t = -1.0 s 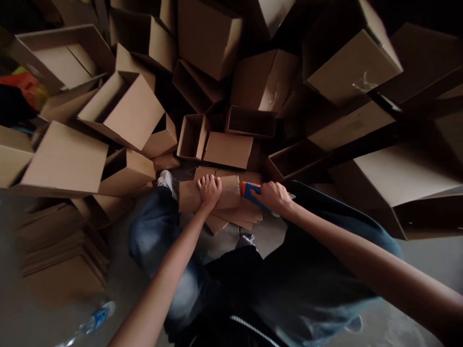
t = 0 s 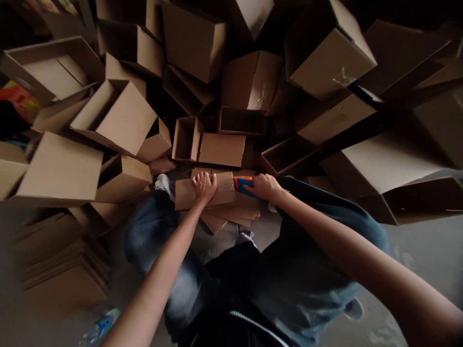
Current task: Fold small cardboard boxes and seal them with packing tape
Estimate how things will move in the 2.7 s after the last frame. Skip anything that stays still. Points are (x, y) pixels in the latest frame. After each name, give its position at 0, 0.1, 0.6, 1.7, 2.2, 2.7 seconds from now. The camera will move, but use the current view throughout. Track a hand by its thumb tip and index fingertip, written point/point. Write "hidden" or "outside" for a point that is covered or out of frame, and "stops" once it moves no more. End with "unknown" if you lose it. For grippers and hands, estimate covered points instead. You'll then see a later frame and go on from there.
blue and orange tape dispenser: (251, 186) (253, 186) (269, 182) (278, 181) (277, 182) (270, 188)
left hand: (213, 175)/(209, 177) (213, 177)/(209, 179) (213, 178)/(210, 181) (216, 177)/(219, 176) (224, 178)/(226, 175) (234, 177)/(228, 176)
right hand: (244, 185)/(255, 185) (246, 186)/(256, 183) (265, 172)/(272, 177) (273, 179)/(284, 177) (271, 182)/(282, 179) (265, 191)/(273, 185)

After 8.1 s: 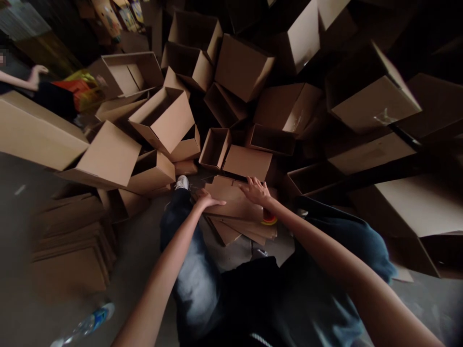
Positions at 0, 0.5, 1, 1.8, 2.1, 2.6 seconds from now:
right hand: (240, 187)/(245, 178) (231, 187)/(231, 187) (235, 185)/(235, 183) (232, 206)/(230, 200) (231, 202)/(230, 198) (236, 190)/(234, 193)

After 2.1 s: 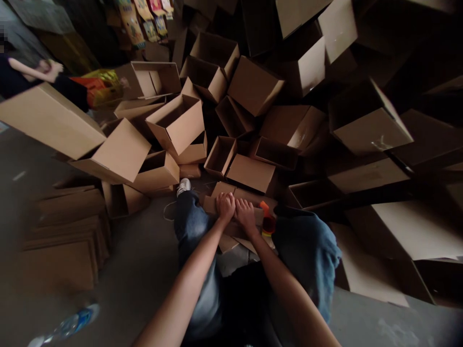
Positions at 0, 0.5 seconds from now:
right hand: (235, 207)/(233, 204) (240, 197)/(238, 200)

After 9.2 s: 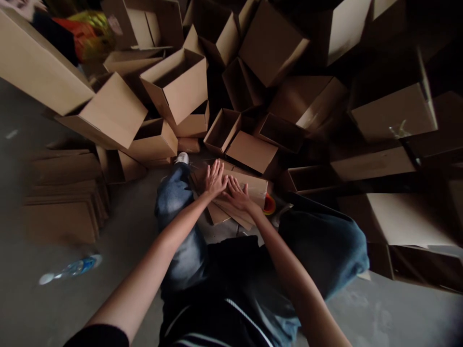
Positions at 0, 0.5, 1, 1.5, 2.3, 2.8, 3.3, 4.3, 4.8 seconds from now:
left hand: (226, 175)/(222, 162) (234, 182)/(223, 163) (234, 181)/(224, 166) (235, 180)/(227, 167) (231, 180)/(229, 168) (238, 198)/(234, 180) (237, 193)/(234, 178) (229, 179)/(220, 167) (229, 180)/(216, 164)
right hand: (223, 191)/(225, 179) (240, 183)/(243, 171) (241, 179)/(244, 166) (241, 181)/(244, 170) stops

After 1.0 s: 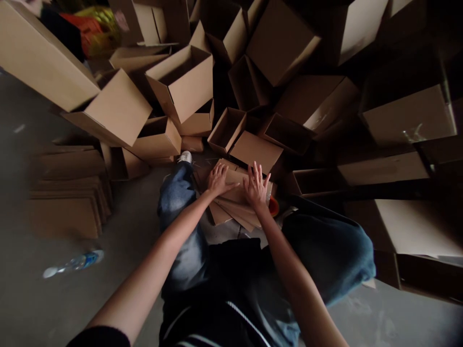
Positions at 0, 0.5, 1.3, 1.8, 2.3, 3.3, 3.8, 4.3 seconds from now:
left hand: (237, 182)/(228, 166) (238, 181)/(230, 167) (235, 181)/(233, 169) (241, 199)/(238, 181) (240, 194)/(238, 179) (232, 179)/(224, 167) (232, 180)/(220, 164) (230, 179)/(214, 171)

